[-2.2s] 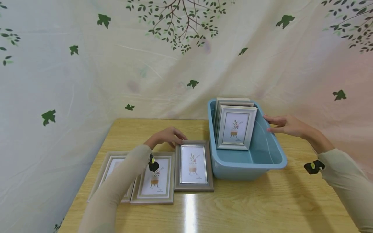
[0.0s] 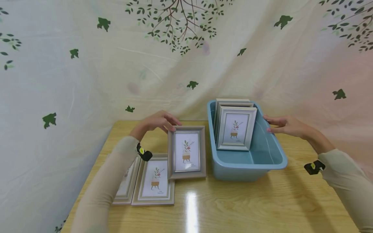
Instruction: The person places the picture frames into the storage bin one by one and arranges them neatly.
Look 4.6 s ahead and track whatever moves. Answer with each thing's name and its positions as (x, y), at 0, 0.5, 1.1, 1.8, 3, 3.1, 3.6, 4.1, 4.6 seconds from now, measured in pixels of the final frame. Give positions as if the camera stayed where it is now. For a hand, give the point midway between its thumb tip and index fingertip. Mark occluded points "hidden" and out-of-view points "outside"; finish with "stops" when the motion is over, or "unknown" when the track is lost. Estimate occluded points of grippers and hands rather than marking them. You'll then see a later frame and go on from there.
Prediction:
gray picture frame with plant print: (187, 152) (180, 144) (178, 131) (184, 111) (209, 93) (211, 93) (224, 93) (234, 103) (237, 112)
left hand: (179, 127) (172, 120) (170, 107) (168, 88) (187, 75) (190, 75) (204, 75) (217, 83) (223, 93)

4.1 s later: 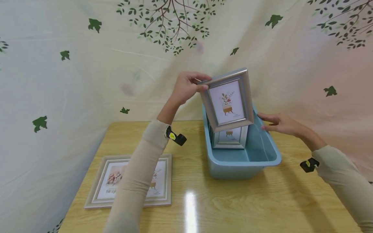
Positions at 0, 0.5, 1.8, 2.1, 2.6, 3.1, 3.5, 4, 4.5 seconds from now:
gray picture frame with plant print: (227, 102) (230, 111) (228, 132) (228, 133) (228, 134) (232, 133) stops
left hand: (209, 83) (216, 92) (221, 113) (222, 115) (223, 116) (226, 115) (226, 118) (226, 116) (224, 115)

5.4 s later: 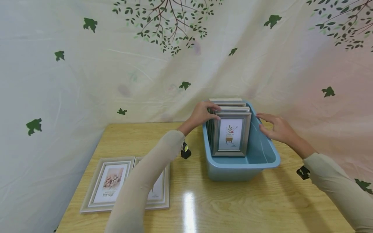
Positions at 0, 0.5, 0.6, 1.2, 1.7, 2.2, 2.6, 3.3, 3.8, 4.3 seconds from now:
cream picture frame with plant print: (156, 184) (156, 184) (156, 184) (156, 184) (156, 184) (156, 184) (147, 187) (149, 187) (152, 180) (154, 177)
left hand: (221, 114) (210, 111) (206, 112) (179, 127) (158, 145) (145, 159) (144, 160) (146, 160) (148, 154) (151, 150)

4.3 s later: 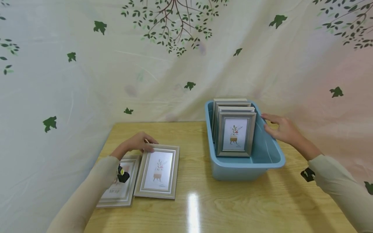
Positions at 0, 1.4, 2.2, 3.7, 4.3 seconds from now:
cream picture frame with plant print: (158, 170) (161, 167) (162, 159) (176, 121) (185, 109)
left hand: (156, 147) (160, 142) (162, 133) (167, 93) (173, 79)

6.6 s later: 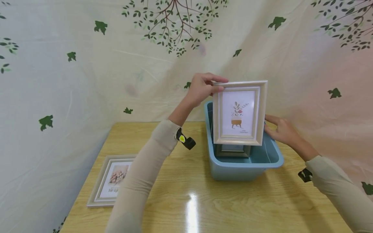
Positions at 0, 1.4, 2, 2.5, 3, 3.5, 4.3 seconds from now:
cream picture frame with plant print: (239, 113) (239, 130) (236, 133) (233, 135) (232, 139) (233, 141) (235, 141)
left hand: (226, 85) (230, 104) (229, 112) (227, 116) (226, 121) (227, 122) (228, 124)

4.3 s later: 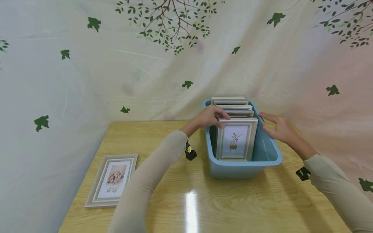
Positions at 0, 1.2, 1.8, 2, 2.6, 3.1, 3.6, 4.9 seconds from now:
left hand: (227, 123) (227, 121) (225, 118) (225, 118) (215, 116) (194, 120) (160, 132) (110, 158)

